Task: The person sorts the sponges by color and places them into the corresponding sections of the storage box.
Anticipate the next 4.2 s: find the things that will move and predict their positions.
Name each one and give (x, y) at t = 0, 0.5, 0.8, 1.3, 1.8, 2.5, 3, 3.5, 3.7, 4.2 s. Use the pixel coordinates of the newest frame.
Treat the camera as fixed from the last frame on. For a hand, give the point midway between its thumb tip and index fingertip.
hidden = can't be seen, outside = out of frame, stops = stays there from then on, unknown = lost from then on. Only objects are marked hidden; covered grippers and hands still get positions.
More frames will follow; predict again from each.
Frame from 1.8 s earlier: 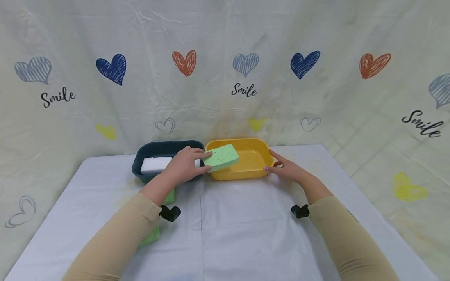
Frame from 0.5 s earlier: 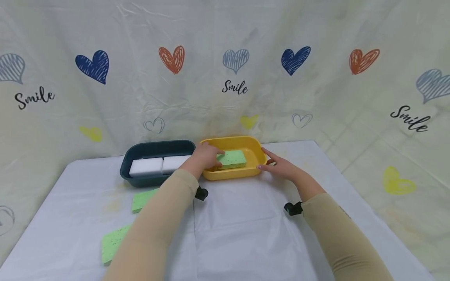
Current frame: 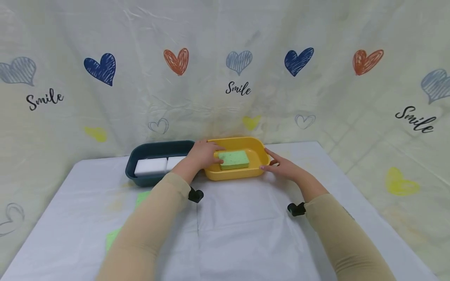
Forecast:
green sponge: (142, 199) (142, 199) (142, 199) (142, 199) (142, 199) (146, 201) (148, 197) (154, 192) (162, 188) (192, 174)
left hand: (230, 156) (215, 157) (198, 162) (161, 183) (147, 199) (151, 203) (151, 200) (154, 196) (161, 193) (192, 179)

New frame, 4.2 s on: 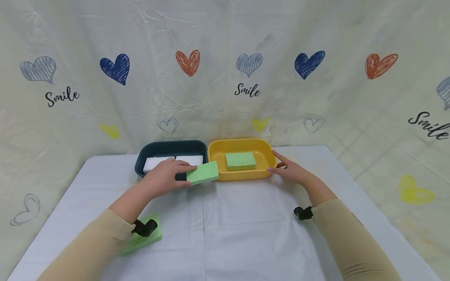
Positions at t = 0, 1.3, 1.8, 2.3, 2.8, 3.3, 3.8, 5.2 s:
green sponge: (202, 173) (254, 163) stops
left hand: (200, 178) (255, 165) (257, 164) (252, 160) (234, 162) (204, 178) (170, 206) (136, 242)

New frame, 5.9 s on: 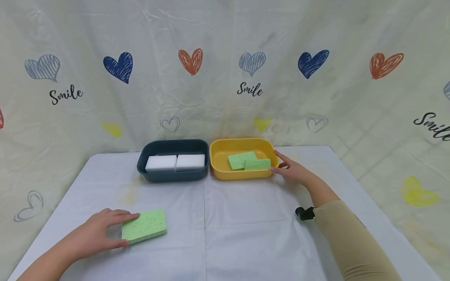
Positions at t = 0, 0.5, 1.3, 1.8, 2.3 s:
green sponge: (144, 226) (158, 205) (204, 170) (224, 157) (230, 158)
left hand: (140, 231) (154, 210) (200, 175) (222, 160) (229, 159)

